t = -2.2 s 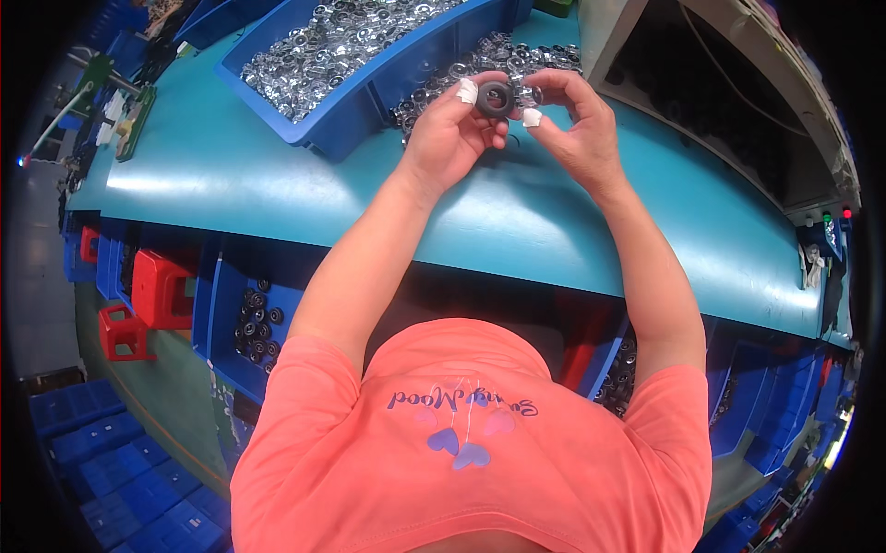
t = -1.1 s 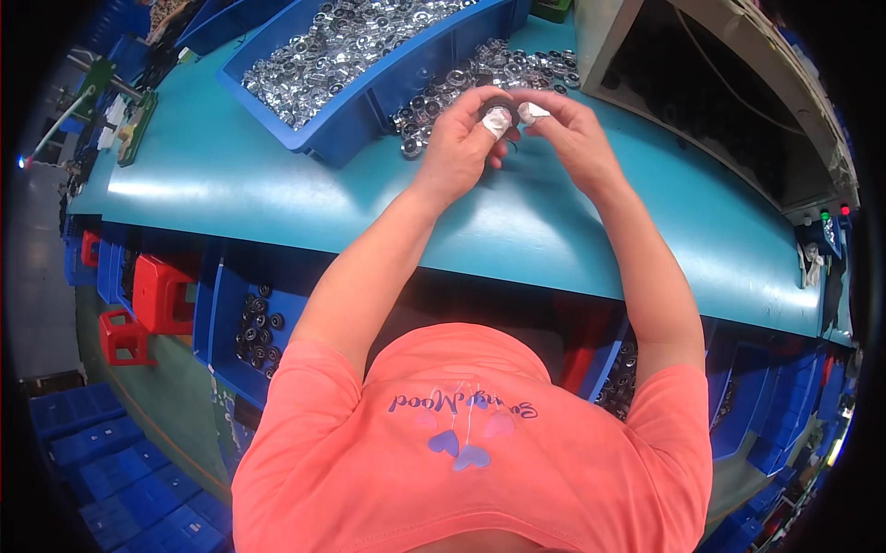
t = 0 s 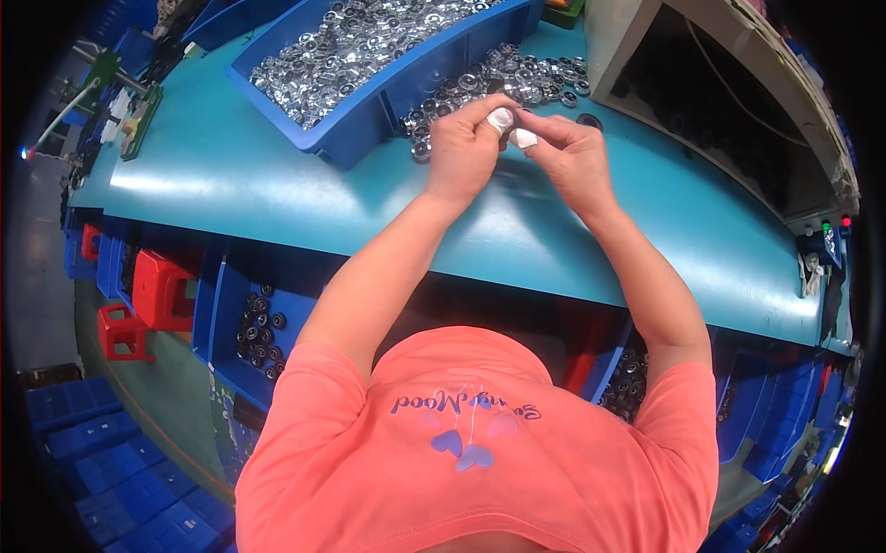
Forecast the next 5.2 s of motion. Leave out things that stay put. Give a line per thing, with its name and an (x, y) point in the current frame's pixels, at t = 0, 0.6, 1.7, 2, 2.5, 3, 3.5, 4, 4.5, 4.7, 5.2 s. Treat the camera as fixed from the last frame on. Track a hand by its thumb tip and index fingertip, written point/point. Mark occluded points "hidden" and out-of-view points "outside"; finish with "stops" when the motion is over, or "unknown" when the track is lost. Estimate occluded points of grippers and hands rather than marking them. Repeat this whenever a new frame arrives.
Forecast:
black rubber toy tire: (507, 122) (523, 129) (520, 120) (523, 126) (429, 143) hidden hidden hidden hidden hidden hidden
chrome wheel hub: hidden hidden (522, 120) (527, 125) (430, 143) hidden hidden hidden hidden hidden hidden
black rubber toy tire: (588, 124) (588, 124) hidden hidden (587, 124) (557, 110) (512, 116) (506, 112) (507, 115) (508, 117) (513, 120)
chrome wheel hub: hidden hidden hidden hidden hidden hidden hidden (546, 125) (553, 105) (547, 112) (532, 125)
left hand: (508, 114)/(519, 105) (521, 149)/(533, 107) (529, 145)/(527, 104) (534, 148)/(534, 110) (451, 173)/(425, 127) (322, 271)/(322, 238) (488, 96)/(523, 94) (477, 92)/(514, 88) (482, 99)/(515, 93) (488, 108)/(515, 96) (494, 108)/(518, 96)
right hand: (525, 142)/(517, 116) (530, 135)/(529, 118) (540, 127)/(524, 110) (537, 130)/(523, 113) (590, 119)/(595, 102) (557, 132)/(556, 85) (554, 115)/(549, 86) (538, 137)/(532, 116) (552, 121)/(551, 93) (549, 126)/(546, 95) (534, 135)/(533, 108)

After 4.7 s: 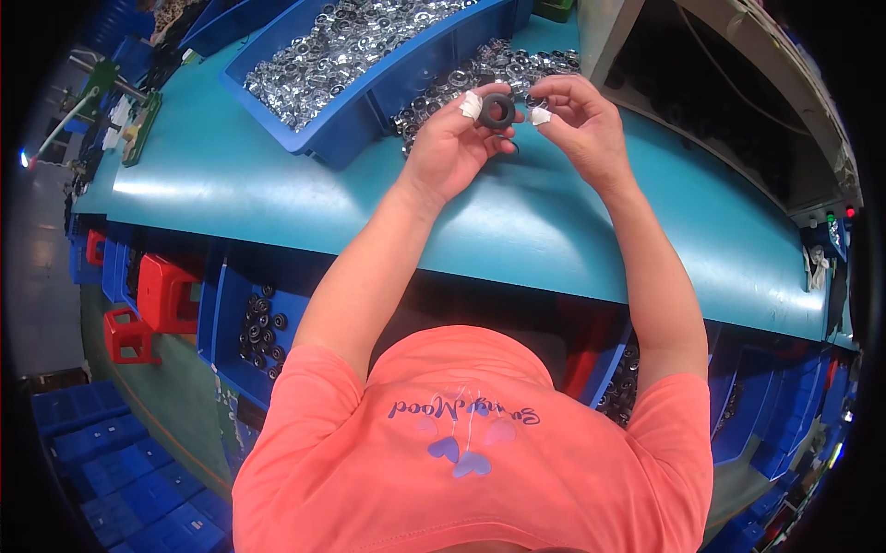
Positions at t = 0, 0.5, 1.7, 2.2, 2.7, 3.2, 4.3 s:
black rubber toy tire: (497, 111) (501, 114) (495, 115) (491, 114) (496, 110) (515, 119) (511, 125)
chrome wheel hub: (537, 105) (521, 118) hidden hidden hidden (517, 119) hidden
left hand: (477, 103)/(504, 90) (482, 103)/(507, 90) (501, 111)/(508, 102) (496, 113)/(503, 94) (503, 118)/(507, 86) (519, 144)/(512, 92) (524, 149)/(522, 106)
right hand: (540, 119)/(536, 88) (524, 129)/(521, 101) (513, 135)/(505, 114) (518, 137)/(503, 108) (523, 129)/(508, 104) (524, 129)/(515, 106) (517, 124)/(513, 117)

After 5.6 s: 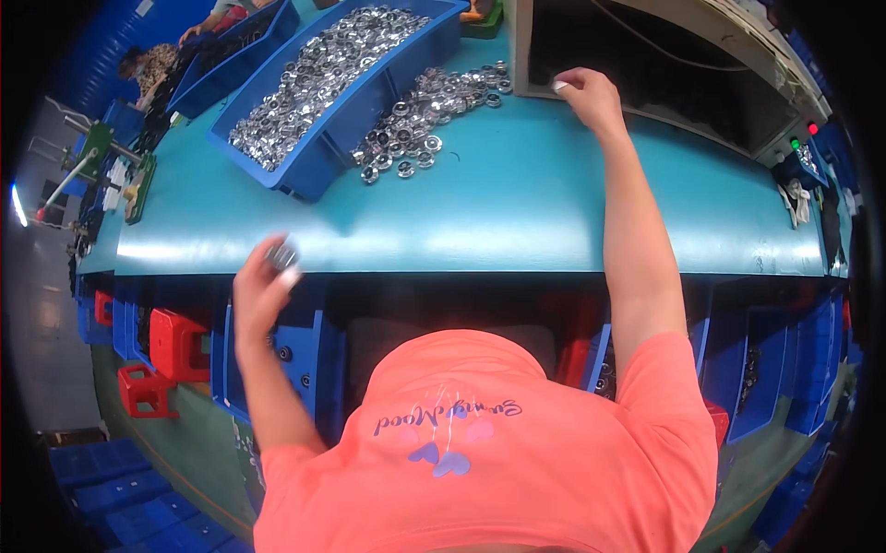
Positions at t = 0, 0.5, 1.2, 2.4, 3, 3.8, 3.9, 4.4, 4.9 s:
left hand: (295, 284)/(284, 246) (336, 252)/(341, 226) (405, 111)/(441, 96) (400, 111)/(433, 97) (395, 108)/(430, 97) (392, 112)/(424, 118) (392, 113)/(423, 119) (388, 108)/(423, 112) (392, 109)/(422, 111)
right hand: (548, 88)/(552, 84) (542, 95)/(547, 82) (485, 117)/(478, 95) (473, 112)/(469, 91) (471, 113)/(468, 89) (474, 111)/(469, 91) (473, 111)/(468, 92) (470, 114)/(468, 96) (464, 122)/(464, 99)

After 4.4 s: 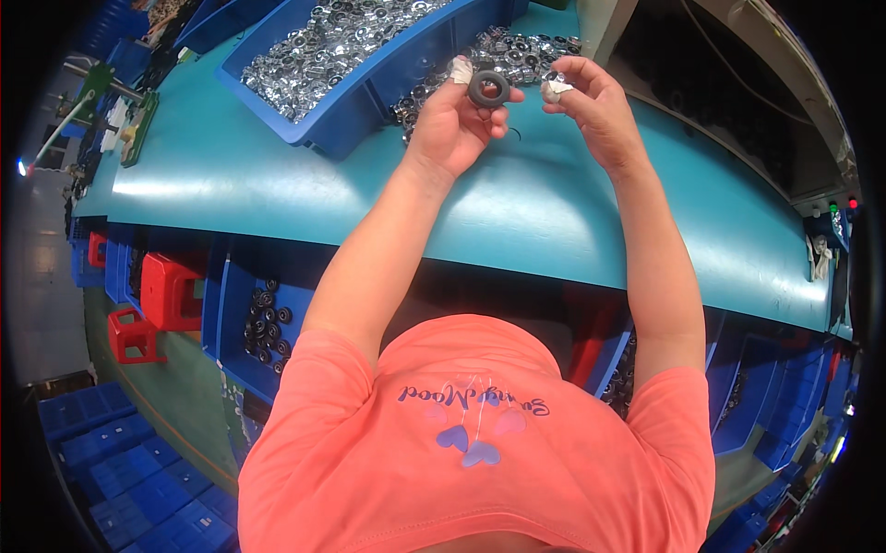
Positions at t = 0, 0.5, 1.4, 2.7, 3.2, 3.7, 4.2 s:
chrome wheel hub: (555, 80) (546, 82) (533, 84) (517, 96) hidden hidden hidden
left hand: (454, 63)/(496, 77) (459, 65)/(494, 75) (461, 77)/(491, 79) (483, 74)/(498, 74) (513, 87)/(513, 73) (512, 90)/(511, 78) (504, 85)/(514, 77)
right hand: (552, 92)/(548, 70) (544, 99)/(545, 72) (536, 103)/(533, 70) (520, 114)/(521, 83) (517, 110)/(516, 76) (515, 108)/(511, 87) (517, 106)/(514, 86)

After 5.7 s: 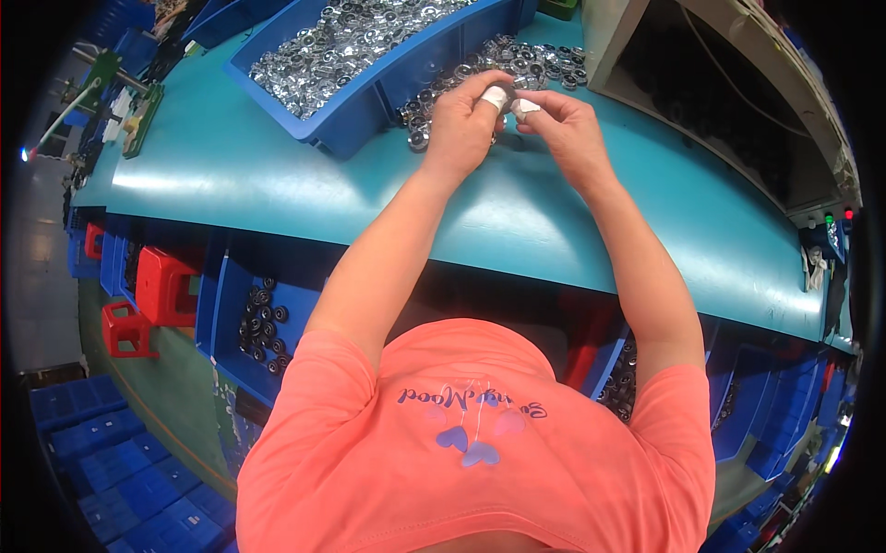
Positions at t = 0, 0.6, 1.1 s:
black rubber toy tire: (501, 97) (517, 108) (518, 106)
left hand: (499, 97)/(510, 80) (528, 128)/(531, 88) (529, 127)/(526, 90)

